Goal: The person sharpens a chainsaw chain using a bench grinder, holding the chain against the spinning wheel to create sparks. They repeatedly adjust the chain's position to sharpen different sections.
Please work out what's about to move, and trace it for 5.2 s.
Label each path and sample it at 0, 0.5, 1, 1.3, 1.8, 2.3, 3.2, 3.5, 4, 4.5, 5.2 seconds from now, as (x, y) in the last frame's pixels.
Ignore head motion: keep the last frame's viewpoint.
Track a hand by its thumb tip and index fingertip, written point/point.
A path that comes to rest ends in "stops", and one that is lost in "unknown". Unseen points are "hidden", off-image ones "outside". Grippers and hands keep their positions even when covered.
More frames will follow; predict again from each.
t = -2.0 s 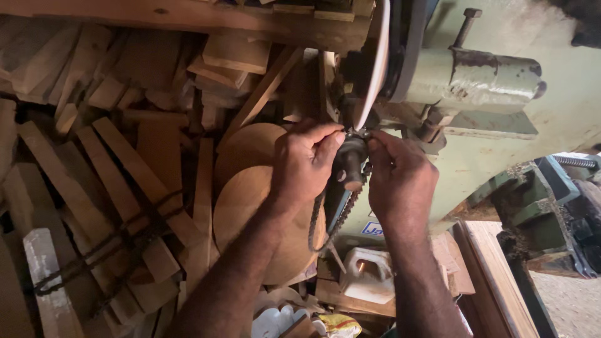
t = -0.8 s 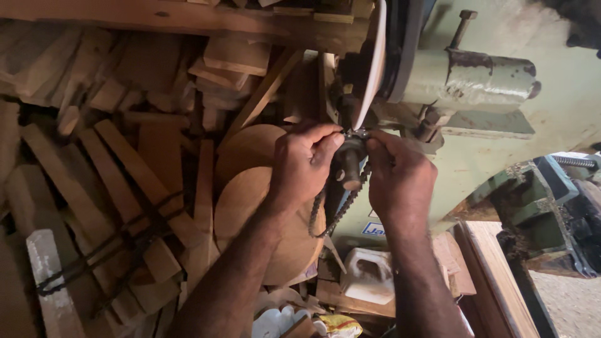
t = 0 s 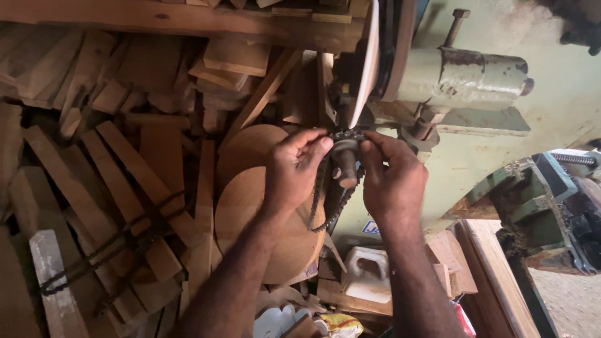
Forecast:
chainsaw chain loop: (346, 197) (347, 206) (343, 203) (346, 208) (348, 208) (350, 207) (343, 205) (346, 210) (339, 206) (341, 211) (343, 209)
right hand: (367, 142)/(371, 131) (370, 144)/(374, 136) (370, 146)/(372, 137) (369, 145)/(372, 137) (369, 145)/(371, 139) (372, 148)/(375, 142) (368, 149)/(372, 136) (367, 150)/(369, 138) (365, 148)/(368, 137) (364, 149)/(370, 139) (365, 153)/(369, 143)

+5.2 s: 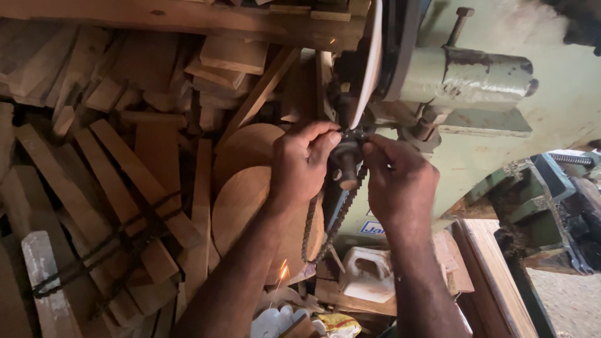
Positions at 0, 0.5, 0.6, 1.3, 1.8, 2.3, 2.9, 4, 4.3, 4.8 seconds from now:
right hand: (369, 147)/(373, 137) (372, 147)/(378, 129) (376, 145)/(378, 130) (376, 144)/(378, 135) (375, 145)/(376, 136) (373, 143)/(378, 153) (372, 144)/(374, 136) (373, 140)/(376, 129) (372, 142)/(375, 132) (371, 138)/(376, 127)

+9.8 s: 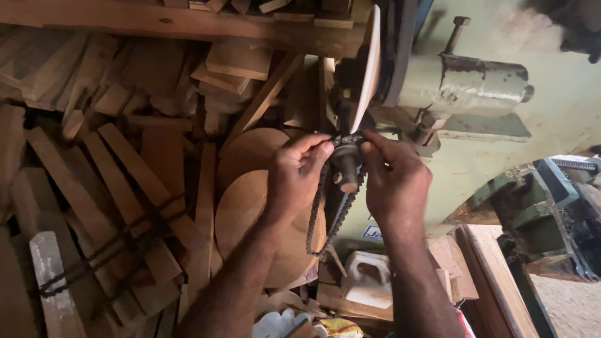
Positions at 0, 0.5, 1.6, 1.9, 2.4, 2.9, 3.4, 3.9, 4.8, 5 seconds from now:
chainsaw chain loop: (347, 205) (344, 208) (343, 214) (342, 214) (341, 212) (342, 206) (338, 211) stops
right hand: (367, 147)/(371, 132) (366, 148)/(368, 137) (365, 149)/(369, 139) (364, 152)/(367, 143) (364, 152)/(365, 142) (368, 151)/(369, 135) (363, 152)/(367, 143) stops

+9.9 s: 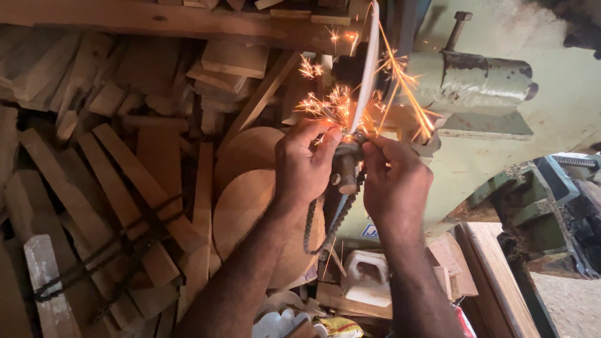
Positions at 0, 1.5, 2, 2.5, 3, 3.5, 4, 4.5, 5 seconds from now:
left hand: (337, 130)/(334, 123) (332, 141)/(333, 132) (333, 136)/(332, 129) (334, 135)/(333, 127) (335, 136)/(336, 127) (334, 137)/(335, 127) (334, 138)/(335, 130) (334, 141)/(335, 133) (328, 144)/(331, 139)

